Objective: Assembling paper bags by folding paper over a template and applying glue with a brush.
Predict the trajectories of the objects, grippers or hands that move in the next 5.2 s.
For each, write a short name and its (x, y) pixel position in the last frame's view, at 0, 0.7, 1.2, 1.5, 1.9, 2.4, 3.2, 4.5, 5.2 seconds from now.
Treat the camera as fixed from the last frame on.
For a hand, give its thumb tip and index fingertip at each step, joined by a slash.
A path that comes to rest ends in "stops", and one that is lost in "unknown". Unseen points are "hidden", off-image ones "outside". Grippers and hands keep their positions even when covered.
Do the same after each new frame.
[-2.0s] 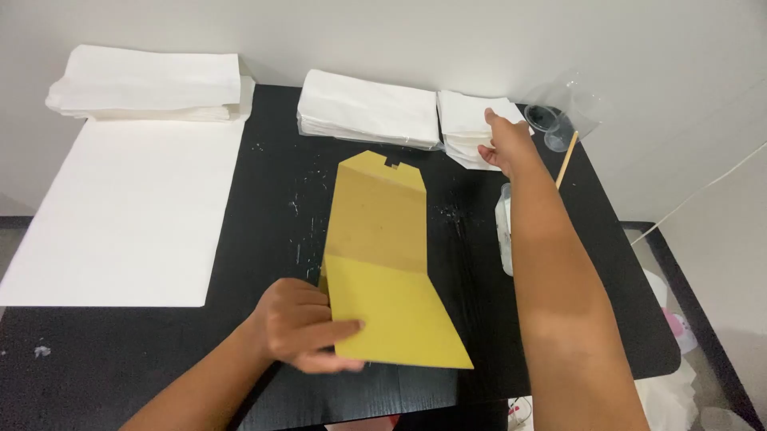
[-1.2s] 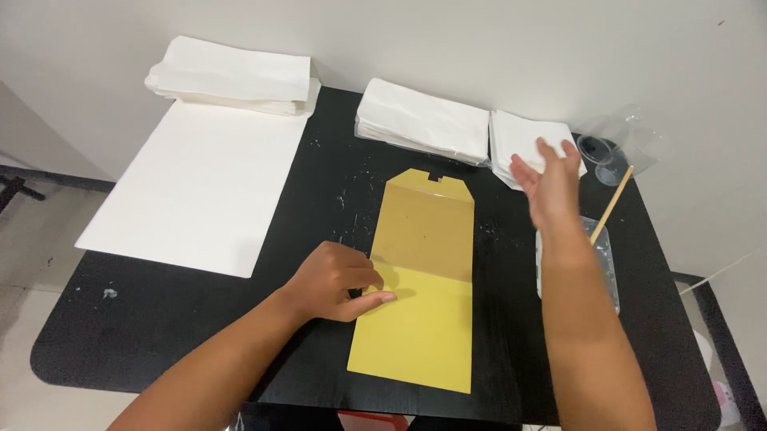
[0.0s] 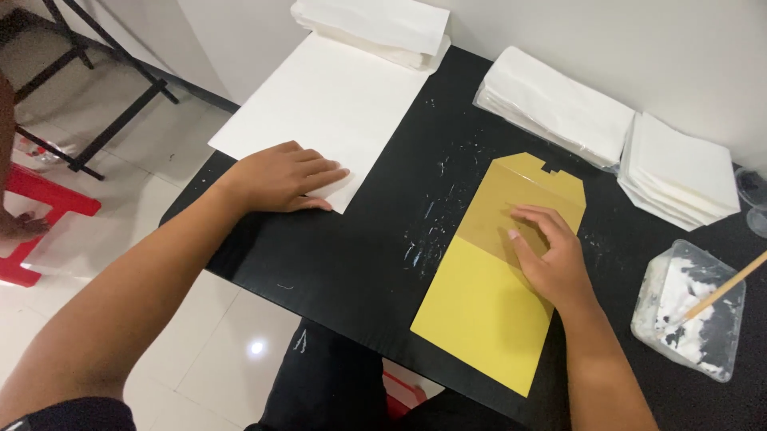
white paper sheet: (326, 114) (322, 113) (326, 112) (322, 109) (320, 106) (314, 97) (305, 84) (496, 135) (514, 213)
left hand: (333, 210)/(343, 174) (322, 204)/(337, 157) (301, 185)/(333, 156) (297, 145)/(318, 140) (317, 151)/(323, 136) (331, 149)/(329, 141) (293, 133)/(322, 121) (355, 42)/(362, 37) (457, 167)/(444, 127)
right hand: (510, 233)/(511, 214) (515, 228)/(515, 212) (516, 231)/(515, 214) (515, 229)/(512, 214) (516, 228)/(514, 213) (494, 221)/(496, 207) (411, 66)/(404, 44) (656, 215)/(717, 185) (617, 227)/(628, 221)

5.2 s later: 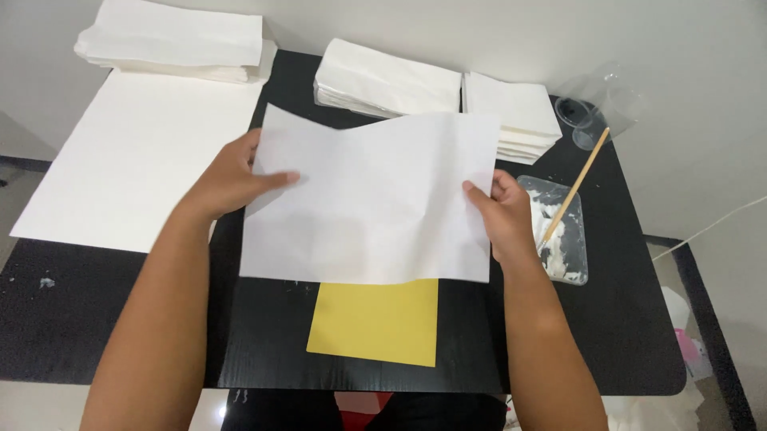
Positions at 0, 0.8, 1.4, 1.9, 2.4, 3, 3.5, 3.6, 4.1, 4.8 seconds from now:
yellow cardboard template: (378, 293) (378, 293) (394, 261) (375, 259) (165, 209) (285, 252) (361, 239) (360, 242) (357, 246) (368, 254)
white paper sheet: (372, 201) (414, 163) (451, 159) (502, 154) (378, 154) (365, 202) (364, 188) stops
left hand: (300, 175)/(280, 138) (303, 150)/(298, 125) (379, 183)/(370, 148) (323, 127)/(330, 125) (114, 96)/(129, 88) (241, 111)/(243, 117) (345, 133)/(347, 138) (348, 139)/(346, 143) (345, 147)/(339, 149) (349, 160)/(344, 158)
right hand: (465, 184)/(474, 175) (532, 164)/(547, 145) unknown

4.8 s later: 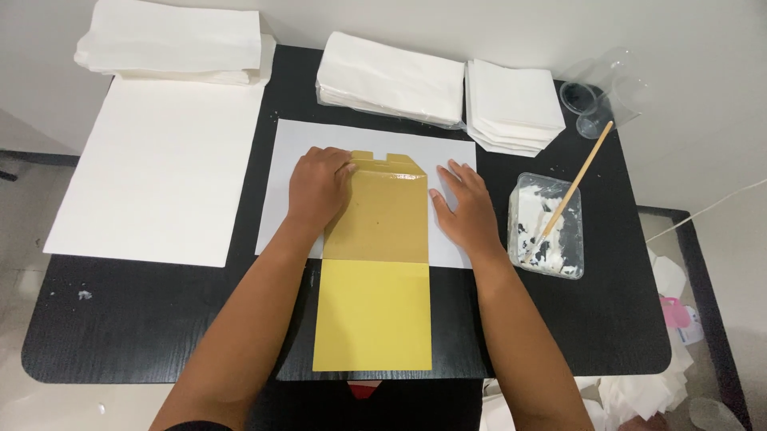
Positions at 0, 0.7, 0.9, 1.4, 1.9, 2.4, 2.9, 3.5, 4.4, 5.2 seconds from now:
left hand: (353, 165)/(348, 163) (355, 167)/(350, 166) (356, 167)/(351, 167) (364, 179)/(362, 163) (392, 218)/(387, 177) (390, 219)/(386, 176) (388, 220)/(385, 176) (369, 191)/(377, 170) (386, 221)/(381, 174) (428, 208)/(431, 174)
right hand: (433, 190)/(439, 168) (429, 191)/(439, 168) (421, 200)/(439, 169) (420, 202)/(438, 168) (443, 185)/(456, 163) (467, 194)/(493, 161) (446, 176)/(459, 133) (386, 189)/(387, 145) (399, 281)/(420, 242) (397, 282)/(416, 245)

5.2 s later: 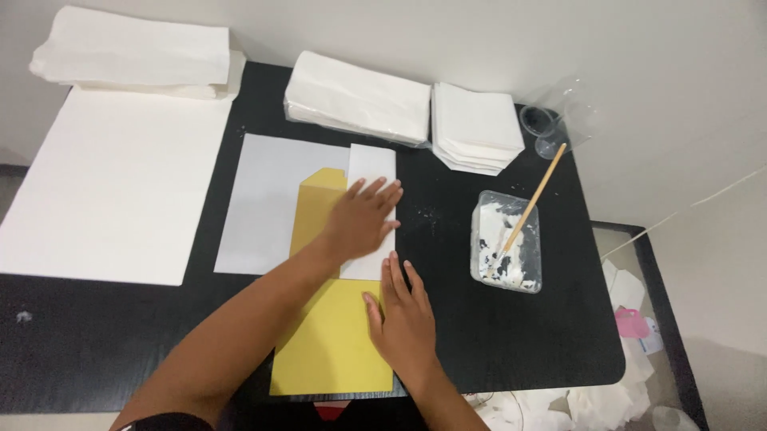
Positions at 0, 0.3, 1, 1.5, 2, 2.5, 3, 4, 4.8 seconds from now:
left hand: (398, 223)/(401, 190) (408, 195)/(404, 158) (412, 194)/(406, 158) (366, 277)/(381, 254) (355, 277)/(362, 268) (334, 236)/(335, 219) (295, 207)/(272, 171) (309, 183)/(308, 197) (354, 203)/(349, 219)
right hand: (365, 297)/(385, 260) (367, 297)/(386, 260) (368, 296)/(386, 259) (370, 295)/(386, 260) (368, 218)/(373, 197) (352, 200)/(361, 171) (352, 200)/(362, 171) (354, 201)/(364, 172) (358, 202)/(364, 171)

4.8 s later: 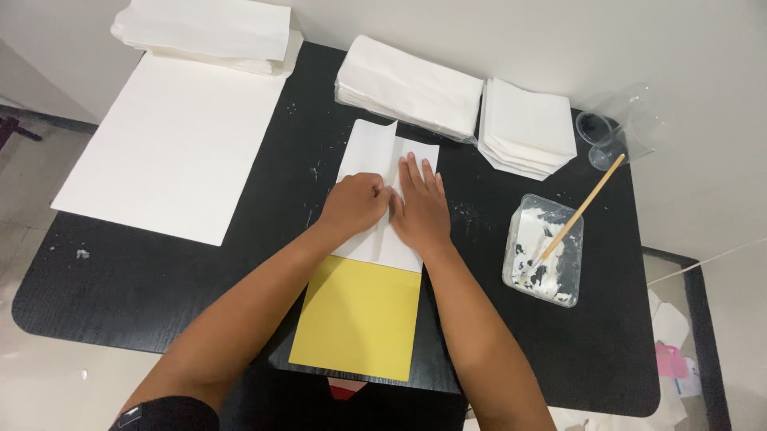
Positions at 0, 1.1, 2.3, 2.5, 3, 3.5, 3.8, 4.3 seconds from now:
yellow cardboard template: (368, 269) (368, 269) (368, 269) (368, 269) (368, 269) (396, 288) (395, 288) (406, 294)
white paper sheet: (385, 200) (383, 195) (383, 195) (383, 195) (383, 195) (410, 212) (409, 213) (418, 219)
left hand: (387, 190)/(380, 206) (388, 219)/(387, 184) (379, 220)/(371, 194) (378, 217)/(375, 189) (365, 205)/(356, 174) (402, 227)/(384, 195) (404, 227)/(386, 197) (401, 236)/(395, 204)
right hand: (391, 190)/(401, 160) (392, 184)/(401, 161) (318, 165)/(343, 148) (328, 133)/(350, 123) (375, 290)/(375, 265) (427, 308)/(442, 272) (424, 301)/(442, 264) (433, 309)/(455, 270)

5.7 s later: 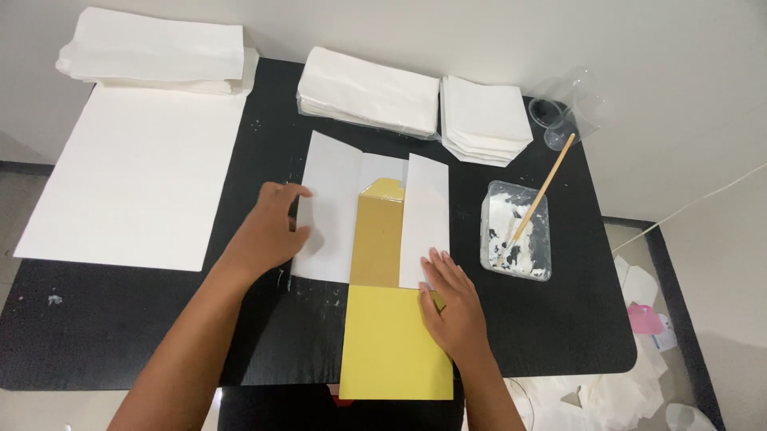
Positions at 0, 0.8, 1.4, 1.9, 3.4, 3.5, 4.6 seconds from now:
wooden-handled glue brush: (542, 192) (542, 192) (643, 193) (623, 217) (639, 224) (631, 217) (614, 217)
left hand: (303, 228)/(307, 200) (418, 281)/(417, 241) stops
right hand: (422, 288)/(423, 259) (546, 207)/(552, 205) (622, 193)/(618, 183) (612, 223)/(604, 201) (623, 227)/(622, 201) (606, 220)/(612, 197) (595, 213)/(585, 196)

